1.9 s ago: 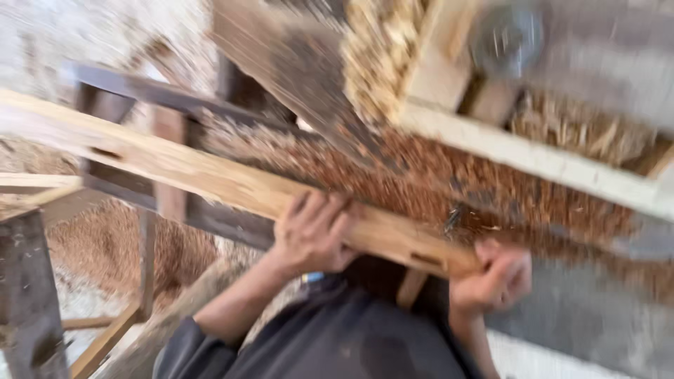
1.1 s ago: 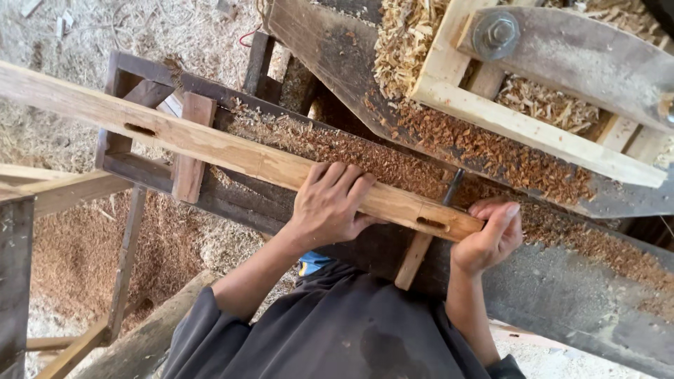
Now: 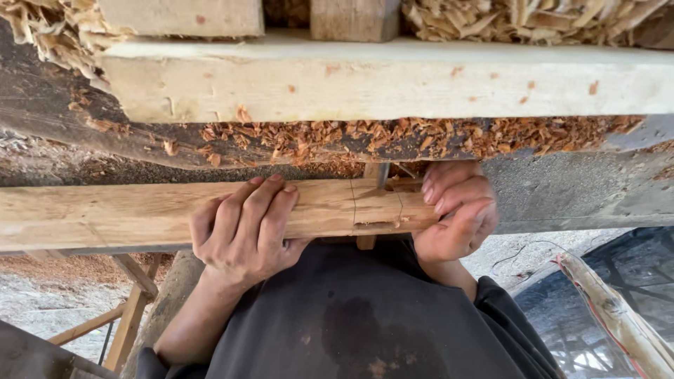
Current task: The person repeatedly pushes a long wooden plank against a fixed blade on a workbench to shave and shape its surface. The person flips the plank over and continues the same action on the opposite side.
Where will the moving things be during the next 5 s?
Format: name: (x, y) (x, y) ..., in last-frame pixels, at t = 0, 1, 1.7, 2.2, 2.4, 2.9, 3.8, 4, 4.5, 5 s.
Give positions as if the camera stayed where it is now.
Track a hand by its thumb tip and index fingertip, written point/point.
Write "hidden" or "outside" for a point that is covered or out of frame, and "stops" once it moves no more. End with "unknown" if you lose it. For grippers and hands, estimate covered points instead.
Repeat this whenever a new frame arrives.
long wooden plank with slots: (163, 214) (157, 207) (162, 227) (166, 220) (156, 220) (163, 217) (172, 221) (160, 221) (167, 228) (180, 227)
left hand: (301, 212)/(286, 185) (292, 203)/(283, 174) (307, 214)/(295, 188) (300, 210)/(292, 182) (300, 208)/(295, 179) (317, 203)/(289, 176) (306, 211)/(298, 183) (307, 209)/(298, 177) (317, 219)/(301, 183) (331, 219)/(309, 189)
right hand: (491, 209)/(445, 208) (502, 191)/(456, 189) (496, 202)/(455, 206) (504, 199)/(456, 200) (512, 192)/(462, 194) (517, 178)/(472, 179) (517, 191)/(469, 193) (527, 189)/(476, 189) (516, 191)/(471, 196) (523, 196)/(477, 201)

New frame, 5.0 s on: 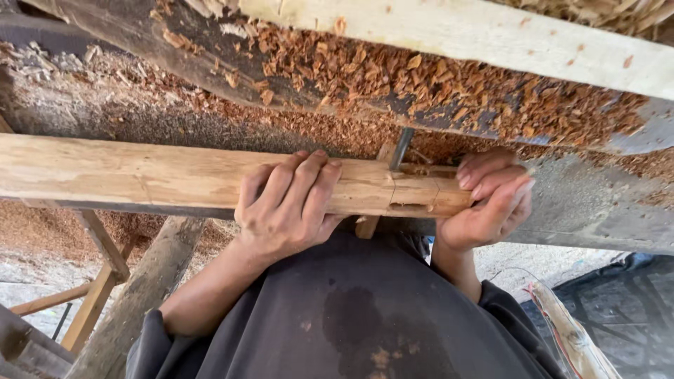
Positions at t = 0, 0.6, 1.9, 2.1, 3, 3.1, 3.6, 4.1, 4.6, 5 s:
long wooden plank with slots: (195, 177) (195, 174) (27, 171) (22, 170) (8, 179) (0, 171) outside (164, 173) (173, 148) (173, 148)
left hand: (343, 192)/(328, 158) (333, 188)/(329, 155) (348, 201)/(321, 163) (351, 206)/(321, 167) (332, 197)/(299, 154) (333, 196)/(301, 151) (321, 191)/(285, 159) (320, 192)/(298, 154) (299, 170)/(298, 137) (311, 164)/(300, 131)
right hand: (530, 188)/(484, 192) (534, 186)/(486, 190) (547, 150)/(489, 161) (563, 142)/(499, 154) (525, 148)/(475, 162) (529, 137)/(471, 159) (509, 140)/(461, 157) (493, 194)/(443, 195) (512, 175)/(464, 178) (506, 179)/(461, 182)

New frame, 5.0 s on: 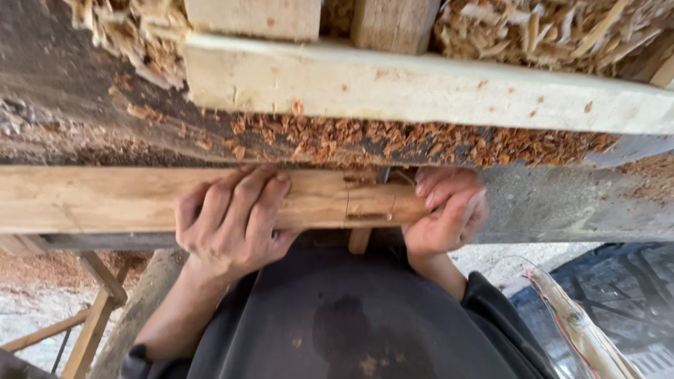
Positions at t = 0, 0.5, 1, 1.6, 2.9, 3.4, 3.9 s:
long wooden plank with slots: (153, 199) (9, 202) outside (55, 270) (156, 278) (249, 260) (323, 243)
left hand: (293, 199)/(278, 168) (312, 197)/(286, 157) (339, 215)/(307, 172) (335, 211)/(297, 169) (295, 260)/(268, 259) (199, 257)/(112, 249) (223, 227)/(199, 227)
right hand: (481, 198)/(441, 201) (486, 158)/(447, 173) (508, 147)/(466, 162) (547, 188)/(489, 215) (463, 275)/(450, 254) (658, 289)/(609, 258) (575, 281)/(597, 260)

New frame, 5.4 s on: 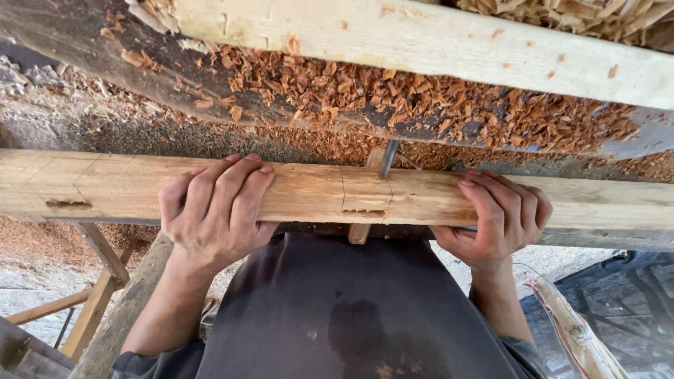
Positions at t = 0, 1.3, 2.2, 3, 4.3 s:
long wooden plank with slots: (358, 194) (381, 179) (360, 192) (365, 192) (369, 194)
left hand: (261, 184)/(262, 167) (291, 187)/(260, 150) (266, 184)/(266, 167) (269, 184)/(272, 165) (283, 188)/(280, 168)
right hand: (431, 201)/(466, 190) (421, 194)/(472, 168) (430, 208)/(469, 188) (435, 202)/(473, 184) (441, 208)/(479, 184)

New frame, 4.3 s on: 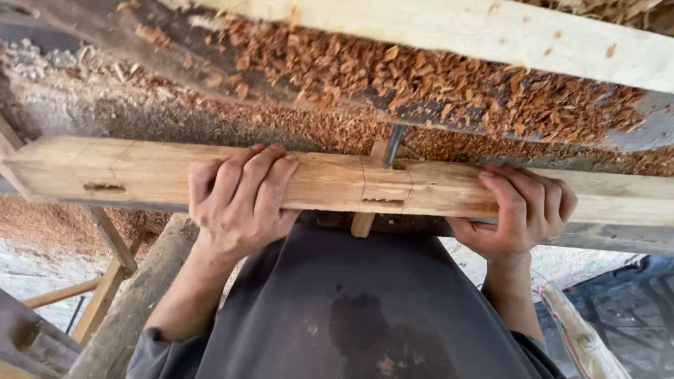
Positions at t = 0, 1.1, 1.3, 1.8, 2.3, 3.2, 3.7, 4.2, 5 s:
long wooden plank with slots: (374, 185) (378, 189) (379, 185) (380, 179) (381, 166) (386, 188) (388, 185) (407, 175) (415, 190)
left hand: (289, 176)/(287, 156) (297, 182)/(293, 156) (291, 181)/(294, 161) (299, 165)/(297, 147) (299, 165)/(292, 142) (301, 184)/(310, 160) (309, 171)/(312, 154) (310, 175)/(306, 138) (346, 201)/(315, 167)
right hand: (447, 202)/(487, 179) (450, 203)/(487, 180) (459, 200)/(493, 180) (455, 195)/(496, 178) (451, 184)/(506, 154) (459, 206)/(502, 188) (461, 201)/(504, 184) (468, 182)/(511, 162) (405, 200)/(449, 178)

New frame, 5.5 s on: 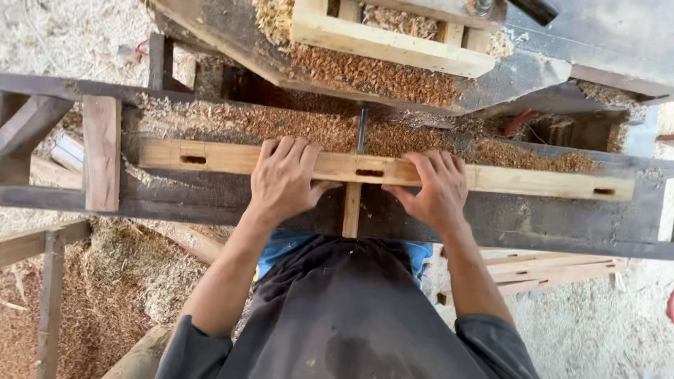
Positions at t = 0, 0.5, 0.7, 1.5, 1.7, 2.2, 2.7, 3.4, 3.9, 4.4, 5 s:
long wooden plank with slots: (381, 171) (376, 167) (380, 158) (370, 166) (371, 163) (356, 155) (377, 152) (359, 167) (384, 203) (380, 221) (408, 205)
left hand: (340, 186)/(319, 143) (329, 173)/(317, 129) (335, 170)/(320, 134) (322, 179)/(301, 142) (322, 179)/(300, 141) (331, 172)/(307, 135) (336, 165)/(314, 123) (314, 176)/(296, 130) (276, 213)/(278, 172) (214, 230)/(178, 193) (286, 218)/(276, 192)
right hand: (378, 179)/(404, 146) (372, 178)/(397, 145) (372, 180)/(399, 146) (365, 181)/(387, 149) (373, 179)/(397, 148) (369, 172)/(392, 141) (379, 171)/(401, 139) (367, 181)/(394, 141) (395, 211)/(410, 195) (398, 222)/(418, 221) (429, 229)/(452, 203)

